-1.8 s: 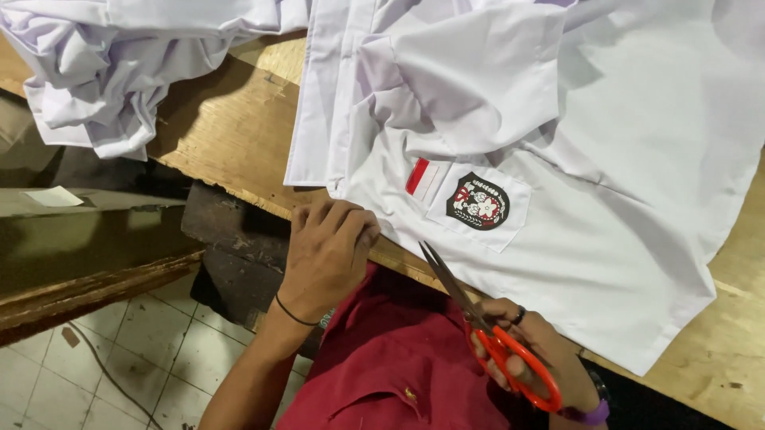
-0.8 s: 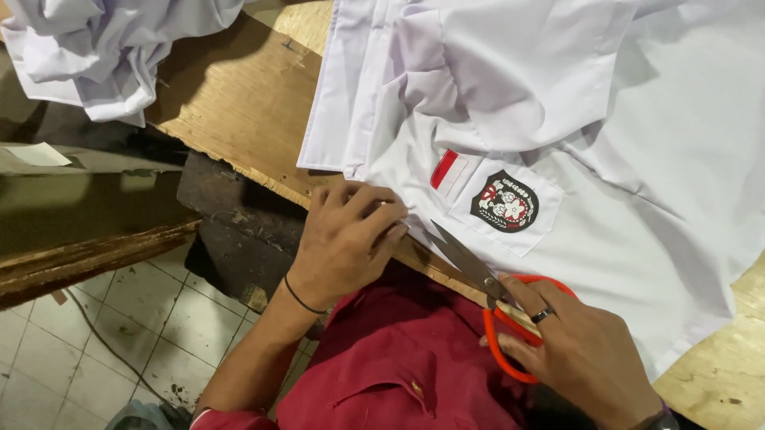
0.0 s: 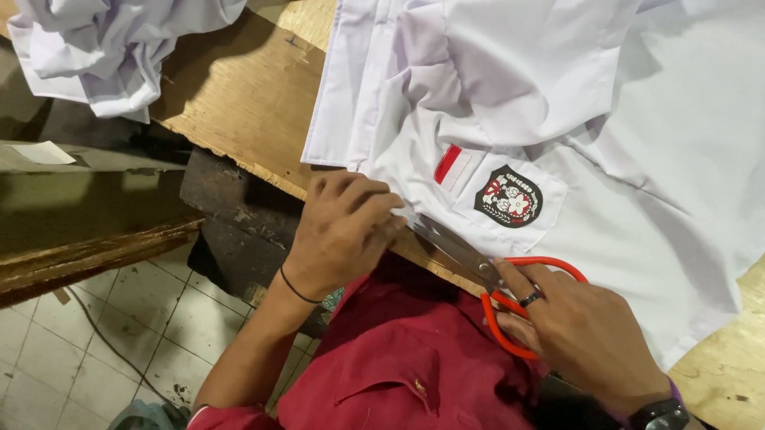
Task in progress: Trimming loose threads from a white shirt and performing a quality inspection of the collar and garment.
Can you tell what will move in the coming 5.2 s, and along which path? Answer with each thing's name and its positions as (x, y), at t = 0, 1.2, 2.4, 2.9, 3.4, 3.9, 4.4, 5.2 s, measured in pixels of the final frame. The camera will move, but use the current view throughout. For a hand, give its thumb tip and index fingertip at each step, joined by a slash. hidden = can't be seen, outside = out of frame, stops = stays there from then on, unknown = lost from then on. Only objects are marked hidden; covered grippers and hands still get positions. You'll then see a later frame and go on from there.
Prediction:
red-handled scissors: (494, 277) (507, 281) (481, 268) (472, 263) (549, 277) (502, 279) (530, 270) (584, 240)
white shirt with pocket badge: (574, 155) (582, 153) (585, 152) (583, 151) (568, 149) (576, 149) (582, 135) (572, 130)
left hand: (403, 214)/(399, 206) (414, 209)/(410, 211) (409, 205)/(406, 209) (373, 209)/(381, 212) (331, 196)/(325, 194) (357, 161)/(364, 169) (353, 137)/(371, 144) (418, 116)/(400, 99)
right hand: (497, 316)/(499, 257) (506, 314)/(515, 264) (480, 294)/(486, 250) (475, 290)/(478, 244) (555, 300)/(563, 262) (484, 313)/(511, 255) (511, 283)/(543, 250) (547, 277)/(582, 226)

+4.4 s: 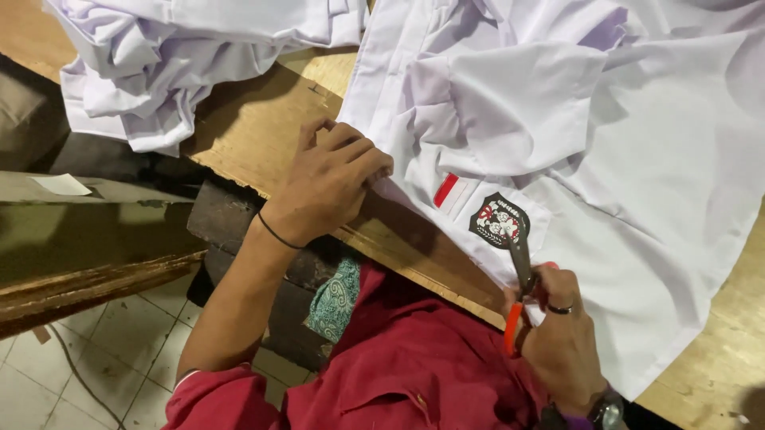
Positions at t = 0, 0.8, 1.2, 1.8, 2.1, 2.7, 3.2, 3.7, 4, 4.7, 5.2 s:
red-handled scissors: (525, 287) (571, 260) (595, 339) (688, 321) (681, 310) (685, 310) (686, 309) (686, 341) (577, 304) (560, 284) (552, 273)
white shirt with pocket badge: (562, 167) (553, 163) (544, 166) (544, 146) (531, 145) (548, 152) (549, 148) (559, 156) (560, 150) (562, 150) (565, 155)
left hand: (364, 168)/(381, 174) (420, 151)/(405, 137) (389, 136)/(362, 138) (408, 135)/(384, 127) (468, 181)/(481, 152) (497, 259)/(510, 201) (440, 211)/(454, 160) (489, 217)/(494, 212) (486, 206)/(491, 212) stops
right hand: (508, 300)/(535, 268) (540, 295)/(568, 247) (593, 368)/(603, 320) (648, 333)/(702, 309) (659, 330)/(696, 302) (662, 338)/(702, 306) (661, 341)/(699, 305) (638, 340)/(698, 329) (568, 326)/(591, 284) (555, 304)/(569, 264) (554, 299)/(565, 257)

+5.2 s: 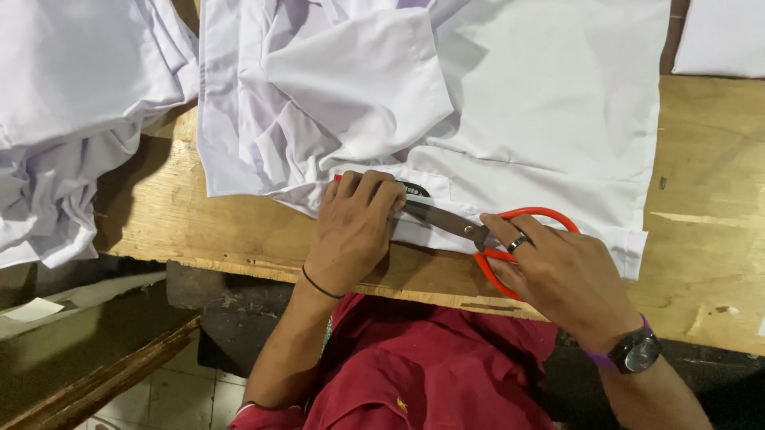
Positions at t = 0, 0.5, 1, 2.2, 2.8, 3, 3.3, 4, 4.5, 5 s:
red-handled scissors: (483, 236) (480, 232) (476, 230) (520, 174) (496, 206) (506, 203) (505, 202) (502, 193) stops
white shirt with pocket badge: (448, 117) (449, 118) (451, 119) (456, 114) (447, 104) (449, 102) (450, 99) (457, 95) (454, 89) (444, 99)
left hand: (386, 198)/(393, 204) (383, 199)/(392, 205) (392, 201)/(394, 203) (256, 321)/(273, 292) (264, 200)/(263, 201) (277, 216)/(266, 208) (315, 204)/(302, 207) outside outside (260, 209)/(254, 203)
right hand: (494, 261)/(488, 216) (491, 255)/(485, 211) (489, 251)/(481, 210) (529, 199)/(527, 157) (510, 231)/(502, 183) (518, 229)/(508, 180) (515, 230)/(508, 179) (513, 220)/(504, 172) (509, 215)/(501, 168) (509, 213)/(499, 168)

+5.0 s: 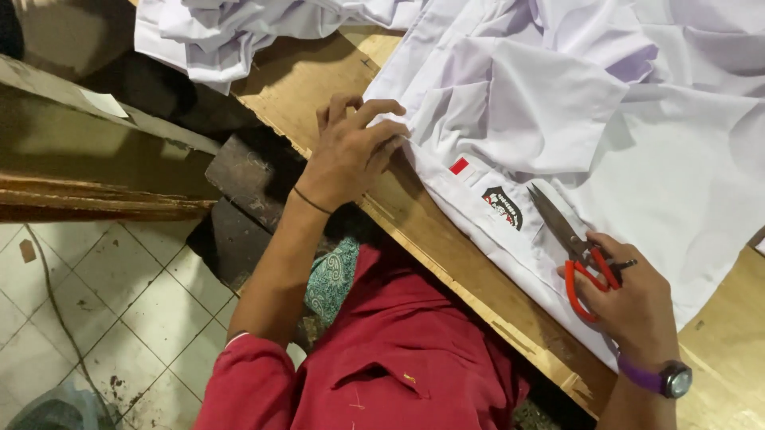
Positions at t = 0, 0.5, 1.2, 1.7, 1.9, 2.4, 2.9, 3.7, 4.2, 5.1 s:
red-handled scissors: (580, 251) (588, 249) (587, 250) (501, 217) (486, 201) (480, 203) (477, 196) (466, 185) (465, 183) (545, 225)
left hand: (400, 144)/(401, 136) (386, 132)/(405, 127) (391, 130)/(401, 128) (398, 141)/(404, 135) (409, 142)/(407, 136) (400, 133)/(403, 133) (398, 133)/(404, 133) (401, 134)/(406, 131) (404, 137)/(406, 136) (262, 163)/(272, 178)
right hand: (573, 273)/(588, 234) (583, 274)/(597, 232) (584, 274)/(597, 232) (509, 246)/(512, 202) (493, 219)/(494, 181) (483, 221)/(491, 183) (484, 211)/(488, 175) (477, 202)/(476, 165) (464, 204)/(472, 164) (547, 245)/(561, 207)

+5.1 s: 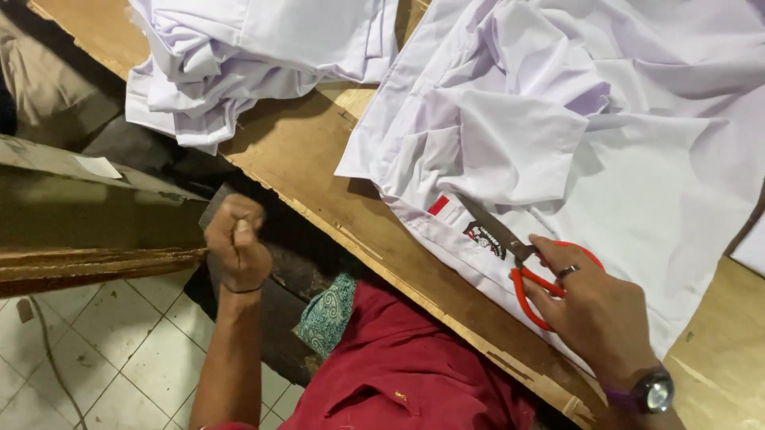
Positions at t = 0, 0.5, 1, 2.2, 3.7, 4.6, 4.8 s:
red-handled scissors: (522, 254) (588, 259) (595, 259) (594, 258) (587, 254) (639, 326) (634, 338)
left hand: (245, 219)/(256, 232) (281, 242)/(257, 226) (393, 358)/(423, 331) (340, 198)/(345, 173) (366, 177)/(361, 175) (376, 221)/(382, 216) (411, 233)/(389, 235)
right hand: (527, 274)/(535, 237) (577, 275)/(607, 249) (578, 277)/(613, 250) (574, 274)/(608, 246) (572, 271)/(601, 241) (622, 348)/(638, 315) (619, 365)/(637, 329)

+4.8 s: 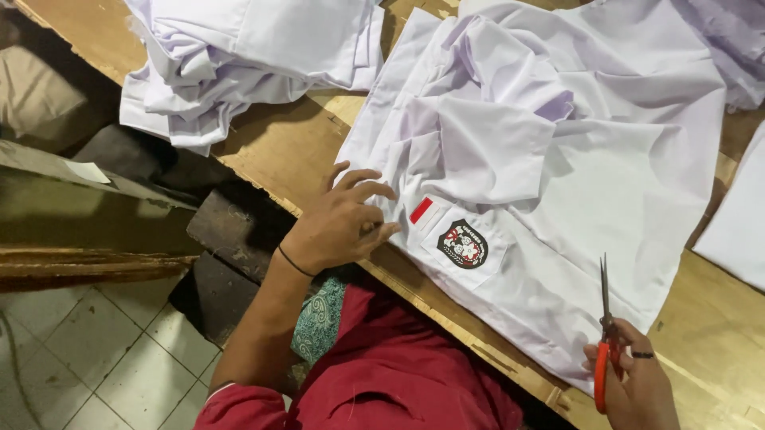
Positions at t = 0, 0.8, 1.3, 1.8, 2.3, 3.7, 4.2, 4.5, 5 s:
red-handled scissors: (607, 331) (612, 301) (586, 339) (561, 371) (576, 378) (578, 346) (580, 347) (581, 350) (586, 361)
white shirt with pocket badge: (538, 185) (542, 182) (538, 176) (541, 176) (543, 167) (540, 164) (545, 164) (547, 168) (526, 170)
left hand: (396, 229)/(375, 232) (445, 181)/(450, 141) (435, 245)/(447, 227) (408, 212)/(420, 221) (404, 214)/(407, 216) (443, 247)/(431, 176) (443, 246)/(435, 178) (443, 242)/(436, 178) (417, 236)/(413, 169)
right hand: (595, 356)/(610, 322) (603, 323)/(619, 291) (541, 353)/(592, 327) (585, 384)/(570, 353) (589, 390)/(583, 363) (551, 352)/(590, 336) (552, 350)/(592, 336) (556, 352)/(594, 338) (558, 363)/(602, 353)

